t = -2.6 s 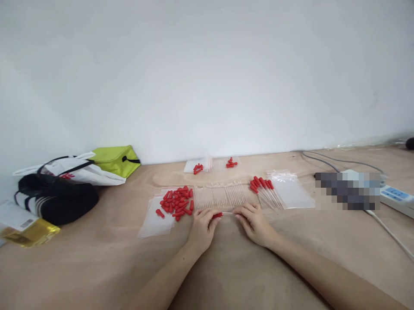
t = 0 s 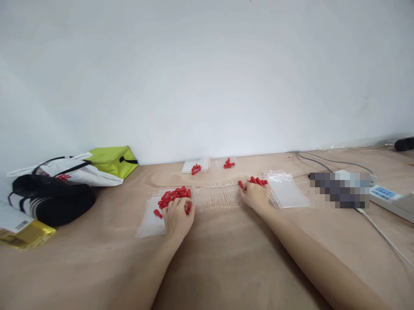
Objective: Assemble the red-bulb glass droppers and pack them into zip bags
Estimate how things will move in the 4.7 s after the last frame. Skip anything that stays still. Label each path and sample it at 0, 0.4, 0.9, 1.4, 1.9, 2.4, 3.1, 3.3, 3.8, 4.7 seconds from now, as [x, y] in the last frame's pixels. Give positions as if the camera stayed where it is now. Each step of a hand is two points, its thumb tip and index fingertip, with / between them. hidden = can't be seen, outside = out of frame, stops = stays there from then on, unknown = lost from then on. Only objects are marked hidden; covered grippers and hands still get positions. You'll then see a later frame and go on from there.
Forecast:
red rubber bulb: hidden hidden [213, 217] [213, 214] [217, 215] [214, 218] [215, 224] [215, 226] [217, 214] [245, 184]
clear glass dropper tube: hidden hidden [242, 198] [232, 212] [230, 216] [228, 220] [229, 224] [229, 226] [232, 215] hidden
left hand: [193, 206]/[191, 205] [192, 205]/[186, 209] [208, 220]/[209, 220] [214, 216]/[216, 217] [218, 219]/[222, 219] [217, 217]/[220, 220] [220, 225]/[221, 229] [221, 228]/[223, 231] [212, 217]/[220, 208] [214, 221]/[218, 215]
right hand: [244, 189]/[246, 193] [240, 190]/[243, 192] [243, 197]/[243, 200] [237, 217]/[230, 215] [235, 221]/[227, 219] [233, 225]/[223, 223] [233, 223]/[229, 228] [232, 225]/[228, 230] [234, 214]/[233, 219] [249, 189]/[249, 190]

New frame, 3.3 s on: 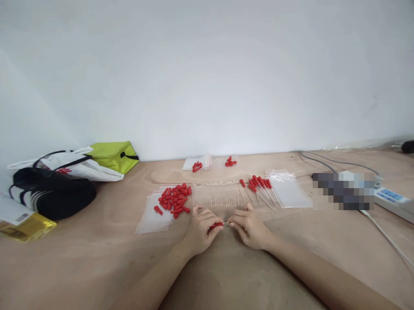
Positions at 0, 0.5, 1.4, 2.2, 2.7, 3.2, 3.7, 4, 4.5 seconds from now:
red rubber bulb: [217, 225] [220, 212] [248, 182] [242, 186] stops
clear glass dropper tube: [230, 224] [232, 214] hidden hidden [246, 199] stops
red rubber bulb: hidden hidden hidden [185, 208] [213, 217] [215, 216] [213, 217] [216, 222] [216, 224]
clear glass dropper tube: hidden hidden hidden hidden [239, 209] [230, 212] [229, 218] [229, 221] [229, 224]
left hand: [222, 226]/[223, 229] [213, 215]/[221, 206] [215, 219]/[218, 213] [189, 211]/[187, 212] [218, 219]/[216, 220] [218, 220]/[221, 215] [217, 218]/[219, 218] [220, 223]/[220, 225] [223, 225]/[222, 227]
right hand: [232, 223]/[229, 228] [235, 213]/[234, 217] [251, 188]/[250, 189] [248, 185]/[250, 189] [243, 212]/[235, 211] [237, 214]/[231, 216] [234, 219]/[229, 222] [235, 219]/[231, 225] [232, 222]/[229, 228]

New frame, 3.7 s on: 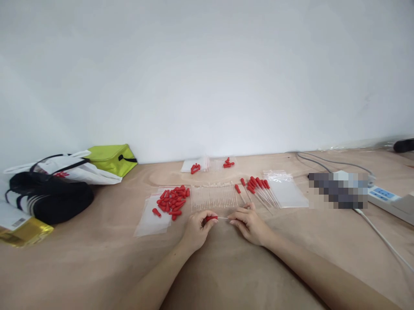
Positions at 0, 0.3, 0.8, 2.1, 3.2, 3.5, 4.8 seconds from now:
red rubber bulb: [212, 219] [214, 224] [215, 226] [241, 182] hidden hidden hidden
clear glass dropper tube: [227, 219] [228, 222] [227, 225] [245, 191] hidden hidden hidden
clear glass dropper tube: hidden hidden hidden hidden [241, 199] [240, 202] [228, 222]
left hand: [215, 219]/[217, 219] [218, 224]/[219, 226] [221, 226]/[220, 228] [215, 222]/[216, 221] [182, 201]/[183, 202] [182, 199]/[183, 200] [219, 224]/[222, 229]
right hand: [232, 220]/[228, 223] [233, 220]/[229, 226] [230, 223]/[227, 229] [242, 188]/[244, 188] [245, 202]/[249, 207] [242, 204]/[247, 208] [233, 220]/[227, 223]

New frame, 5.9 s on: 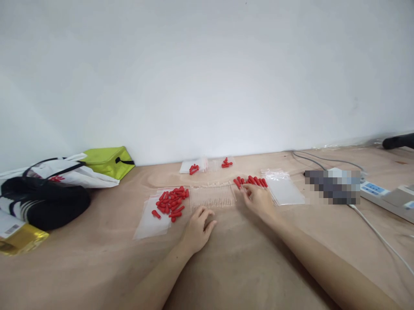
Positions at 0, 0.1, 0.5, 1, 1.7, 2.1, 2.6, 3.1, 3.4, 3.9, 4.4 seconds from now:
red rubber bulb: [156, 214] [156, 214] [156, 214] [173, 210] [196, 204] [213, 217] [213, 220] [216, 225] [216, 227] [215, 222] [248, 185]
clear glass dropper tube: hidden hidden hidden hidden [241, 203] [228, 215] [227, 219] [228, 223] [228, 226] [224, 223] [253, 192]
left hand: [212, 221]/[215, 218] [213, 221]/[215, 222] [213, 223]/[216, 224] [157, 209]/[157, 208] [200, 208]/[200, 203] [214, 220]/[215, 213] [217, 219]/[220, 221] [220, 225]/[221, 230] [221, 228]/[221, 232] [216, 222]/[221, 220] [213, 221]/[216, 221]
right hand: [242, 191]/[241, 190] [245, 187]/[245, 186] [242, 186]/[243, 189] [236, 191]/[235, 190] [243, 210]/[235, 208] [235, 217]/[230, 219] [234, 220]/[228, 223] [233, 222]/[233, 228] [232, 224]/[231, 231] [228, 225]/[228, 229] [252, 189]/[253, 190]

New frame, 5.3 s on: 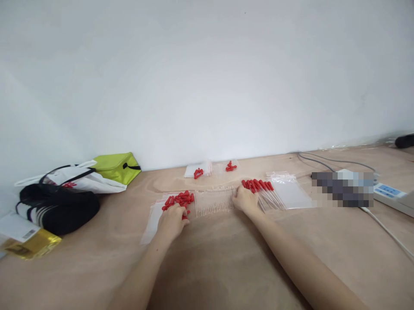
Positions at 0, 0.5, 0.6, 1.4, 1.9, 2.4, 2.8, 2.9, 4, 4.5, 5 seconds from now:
red rubber bulb: [184, 214] [214, 219] [221, 224] [220, 224] [222, 231] [223, 234] [219, 227] [224, 210] hidden hidden hidden
clear glass dropper tube: hidden [241, 204] [243, 212] [233, 225] [233, 229] [232, 234] [230, 226] [239, 213] hidden hidden hidden
red rubber bulb: hidden [187, 216] [187, 216] [187, 216] [187, 216] [187, 216] [187, 216] [187, 216] hidden [214, 221] [218, 224]
clear glass dropper tube: hidden hidden hidden hidden hidden hidden hidden hidden hidden [232, 193] [231, 223]
left hand: [185, 222]/[185, 219] [211, 215]/[214, 211] [218, 223]/[223, 224] [223, 226]/[227, 227] [225, 231]/[227, 234] [228, 235]/[228, 240] [220, 226]/[222, 224] [213, 222]/[213, 212] [190, 212]/[184, 212] [215, 220]/[215, 218] [220, 226]/[224, 225]
right hand: [237, 196]/[238, 194] [247, 210]/[239, 205] [250, 218]/[241, 214] [239, 227]/[232, 226] [238, 228]/[235, 232] [235, 232]/[235, 240] [236, 228]/[231, 229] [243, 217]/[238, 216] [235, 194]/[238, 195] [236, 195]/[236, 198] [238, 225]/[232, 226]

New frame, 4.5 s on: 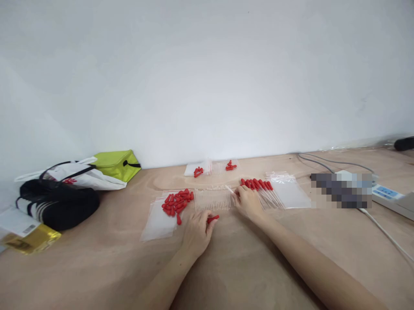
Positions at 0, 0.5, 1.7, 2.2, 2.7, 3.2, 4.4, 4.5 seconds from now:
red rubber bulb: [213, 219] [217, 222] [219, 228] [219, 231] [220, 217] [245, 184] hidden hidden
clear glass dropper tube: [232, 192] [230, 221] [230, 226] [229, 231] [232, 221] [250, 192] hidden hidden
red rubber bulb: [179, 219] [179, 219] [179, 219] [179, 219] [179, 219] [179, 219] [201, 214] [203, 214]
left hand: [214, 218]/[214, 216] [219, 225]/[222, 223] [223, 228]/[223, 232] [224, 233]/[224, 235] [215, 223]/[217, 214] [216, 224]/[217, 225] [187, 216]/[189, 211] [204, 216]/[206, 213]
right hand: [235, 194]/[235, 197] [237, 223]/[231, 224] [238, 223]/[230, 227] [232, 228]/[230, 235] [234, 221]/[233, 224] [251, 189]/[252, 190] [238, 196]/[235, 193] [240, 204]/[234, 200]

